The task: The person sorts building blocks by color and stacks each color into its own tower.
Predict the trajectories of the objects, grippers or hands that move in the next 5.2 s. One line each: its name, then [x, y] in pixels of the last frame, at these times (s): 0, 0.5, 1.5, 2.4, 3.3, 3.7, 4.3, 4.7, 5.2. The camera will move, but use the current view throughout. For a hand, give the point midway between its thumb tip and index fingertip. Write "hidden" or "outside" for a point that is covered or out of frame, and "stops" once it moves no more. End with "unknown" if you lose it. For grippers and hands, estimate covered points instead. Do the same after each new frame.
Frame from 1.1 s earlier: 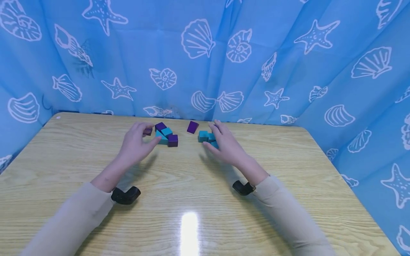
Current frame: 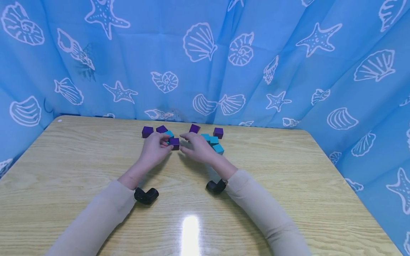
purple cube block: [174, 144] [174, 144] [174, 144] [137, 162] [125, 166] stops
left hand: [175, 141] [176, 143] [174, 142] [140, 162] [129, 166] stops
right hand: [183, 141] [181, 143] [180, 143] [144, 163] [134, 167] [134, 167] [147, 136] [154, 126] [152, 125]

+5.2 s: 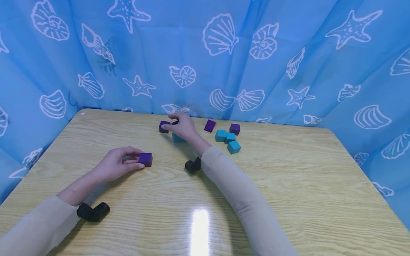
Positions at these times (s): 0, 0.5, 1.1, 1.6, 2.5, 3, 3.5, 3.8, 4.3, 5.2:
purple cube block: [164, 127] [165, 127] [164, 123] [169, 115] [167, 117] [163, 126] [159, 139] [158, 145] [156, 154] [157, 159]
right hand: [169, 120] [168, 124] [167, 120] [172, 114] [170, 116] [166, 125] [162, 137] [161, 144] [160, 155] [160, 160]

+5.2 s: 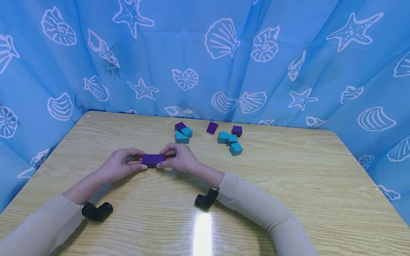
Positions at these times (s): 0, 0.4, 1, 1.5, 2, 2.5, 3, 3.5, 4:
purple cube block: [180, 127] [180, 127] [180, 127] [180, 127] [180, 127] [180, 127] [180, 127] [180, 123] [183, 118]
right hand: [162, 161] [161, 161] [167, 143] [178, 130] [184, 122] [183, 124] [183, 125] [185, 120] [185, 116]

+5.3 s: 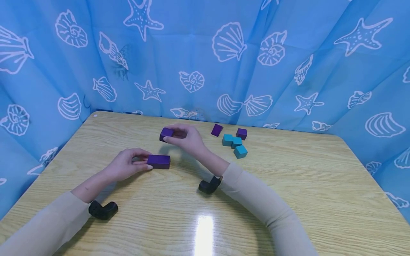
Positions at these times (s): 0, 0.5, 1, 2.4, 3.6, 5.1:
purple cube block: [167, 135] [160, 144] [154, 152] [152, 155] stops
right hand: [169, 134] [163, 142] [157, 150] [154, 153] [192, 137] [241, 131]

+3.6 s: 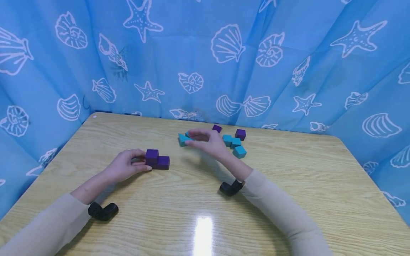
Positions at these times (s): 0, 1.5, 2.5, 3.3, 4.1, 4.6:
purple cube block: [240, 134] [240, 134] [240, 134] [241, 134] [240, 129] [232, 130]
right hand: [191, 137] [240, 132] [245, 131] [245, 133] [244, 127] [235, 128]

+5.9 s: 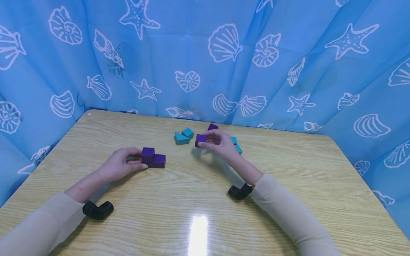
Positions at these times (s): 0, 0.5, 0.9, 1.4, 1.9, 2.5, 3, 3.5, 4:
purple cube block: [201, 141] [186, 147] [177, 149] [167, 152] [161, 154] stops
right hand: [205, 139] [190, 145] [180, 148] [171, 150] [164, 153] [163, 153] [163, 153] [162, 153] [176, 143]

